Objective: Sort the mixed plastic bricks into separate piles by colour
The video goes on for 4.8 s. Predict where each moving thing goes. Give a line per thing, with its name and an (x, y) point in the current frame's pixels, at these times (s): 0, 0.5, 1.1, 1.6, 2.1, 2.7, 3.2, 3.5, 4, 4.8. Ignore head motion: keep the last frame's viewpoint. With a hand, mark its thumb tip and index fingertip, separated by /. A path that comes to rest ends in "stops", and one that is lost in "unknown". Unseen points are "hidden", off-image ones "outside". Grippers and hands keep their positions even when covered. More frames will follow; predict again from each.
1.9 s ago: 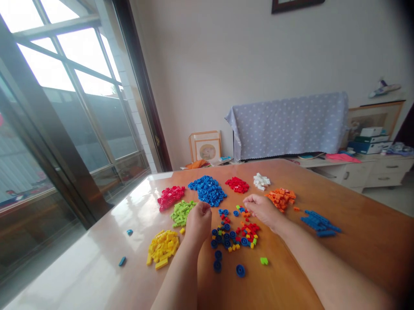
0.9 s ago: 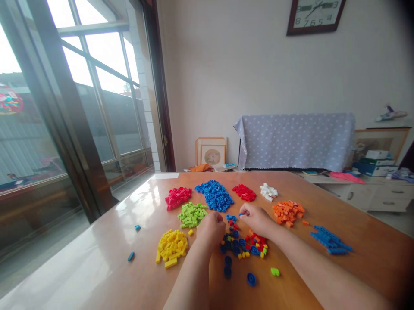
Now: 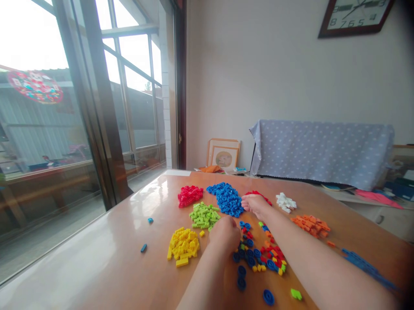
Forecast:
left hand: (233, 230)/(235, 229) (233, 231)/(236, 229) (238, 234)/(242, 234) (245, 232)/(249, 234) (246, 234)/(249, 236) (248, 236)/(251, 239) (249, 232)/(252, 235) (248, 235)/(254, 236) (251, 239)/(255, 243) (255, 219)/(252, 216)
right hand: (243, 199)/(243, 199) (266, 219)/(262, 217) (266, 237)/(261, 237) (261, 233)/(255, 233) (260, 236)/(256, 236) (265, 236)/(259, 235) (262, 231)/(258, 231) (261, 233)/(258, 232) (263, 232)/(259, 231) (262, 230)/(259, 227)

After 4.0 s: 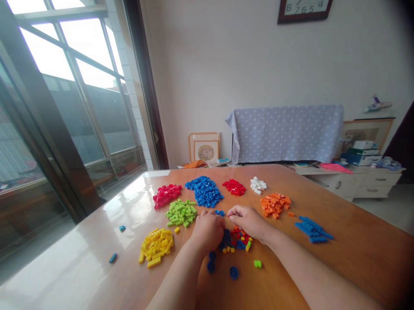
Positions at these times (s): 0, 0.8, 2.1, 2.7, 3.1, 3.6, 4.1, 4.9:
small red brick: hidden (222, 217) (224, 207) (223, 209) (222, 207) (223, 209) (222, 210) (225, 208)
left hand: (220, 227)/(225, 230) (220, 208)/(219, 205) (227, 209)/(227, 208) (227, 210)/(225, 210) (225, 208)/(224, 210) (224, 209)/(223, 212) (225, 210)/(222, 212) (228, 210)/(226, 215)
right hand: (231, 218)/(228, 218) (226, 217)/(226, 215) (229, 209)/(226, 212) (228, 212)/(224, 214) (229, 210)/(224, 210) (228, 211)/(223, 210) (227, 214)/(222, 213) (230, 208)/(226, 209)

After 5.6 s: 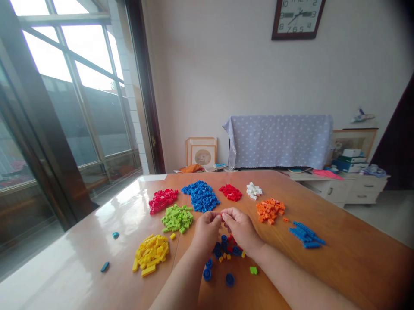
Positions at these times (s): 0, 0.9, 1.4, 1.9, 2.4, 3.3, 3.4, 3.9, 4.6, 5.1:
small orange brick: hidden (238, 223) (238, 223) (238, 223) (239, 223) (270, 210) (271, 210) hidden hidden hidden
small orange brick: hidden (236, 222) (236, 222) (236, 222) (236, 222) (236, 222) (236, 222) (236, 222) (236, 221) (260, 205)
left hand: (222, 216)/(221, 218) (204, 209)/(205, 209) (206, 209)/(206, 209) (209, 207)/(208, 210) (215, 212)/(214, 215) (212, 212)/(210, 216) (212, 212)/(210, 216) (208, 217)/(209, 215) (211, 215)/(211, 216) (213, 213)/(212, 217)
right hand: (226, 213)/(223, 215) (236, 192)/(238, 189) (241, 194)/(242, 194) (245, 211)/(244, 212) (243, 225)/(241, 224) (270, 211)/(272, 211) (271, 211)/(272, 211) (244, 215)/(238, 211) (238, 221)/(241, 223) (262, 205)/(262, 209)

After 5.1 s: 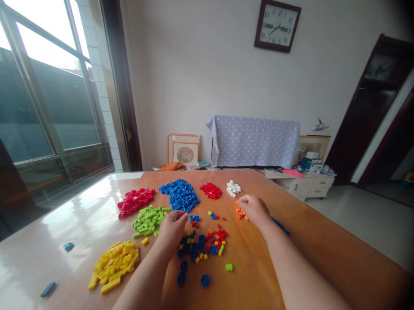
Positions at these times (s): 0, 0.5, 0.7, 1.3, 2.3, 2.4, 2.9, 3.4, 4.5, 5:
left hand: (190, 214)/(189, 218) (190, 214)/(188, 217) (189, 215)/(188, 217) (186, 221)/(187, 219) (188, 223)/(190, 221) (188, 223)/(190, 222) (188, 222)/(190, 222) (190, 220)/(190, 222) (198, 234)/(204, 231) (198, 236)/(206, 235)
right hand: (239, 203)/(240, 207) (246, 199)/(247, 203) (243, 198)/(243, 202) (219, 226)/(219, 229) (226, 270)/(224, 255) (228, 274)/(222, 260) (230, 275)/(225, 258) (220, 242)/(218, 240) (219, 234)/(215, 233) (219, 235)/(215, 233)

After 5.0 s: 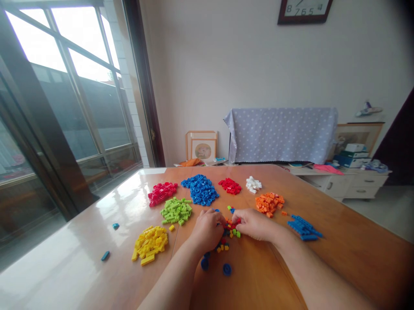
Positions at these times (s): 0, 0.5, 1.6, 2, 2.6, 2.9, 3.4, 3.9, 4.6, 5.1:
bunch of small red bricks: (232, 225) (228, 225) (225, 225) (224, 224) (246, 207) (241, 202) (238, 192) hidden hidden hidden
left hand: (218, 228)/(226, 227) (214, 223)/(222, 223) (210, 221)/(216, 219) (208, 218)/(211, 215) (211, 220)/(215, 219) (209, 218)/(212, 219) (207, 217)/(210, 218) (207, 217)/(209, 217) (203, 218)/(207, 218) (202, 219)/(206, 218)
right hand: (239, 228)/(235, 226) (235, 227)/(232, 228) (229, 242)/(226, 242) (231, 229)/(224, 229) (244, 206)/(243, 203) (239, 200)/(239, 197) (236, 188)/(238, 185) (239, 186)/(240, 184) (232, 209)/(236, 211) (229, 208)/(230, 207)

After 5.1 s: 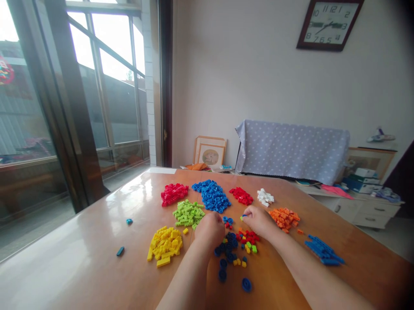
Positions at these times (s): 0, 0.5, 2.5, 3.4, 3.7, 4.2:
right hand: (244, 218)/(245, 217) (227, 208)/(225, 201) (208, 202)/(208, 204) (260, 254)/(255, 247) (258, 252)/(253, 247) (252, 246)/(251, 246)

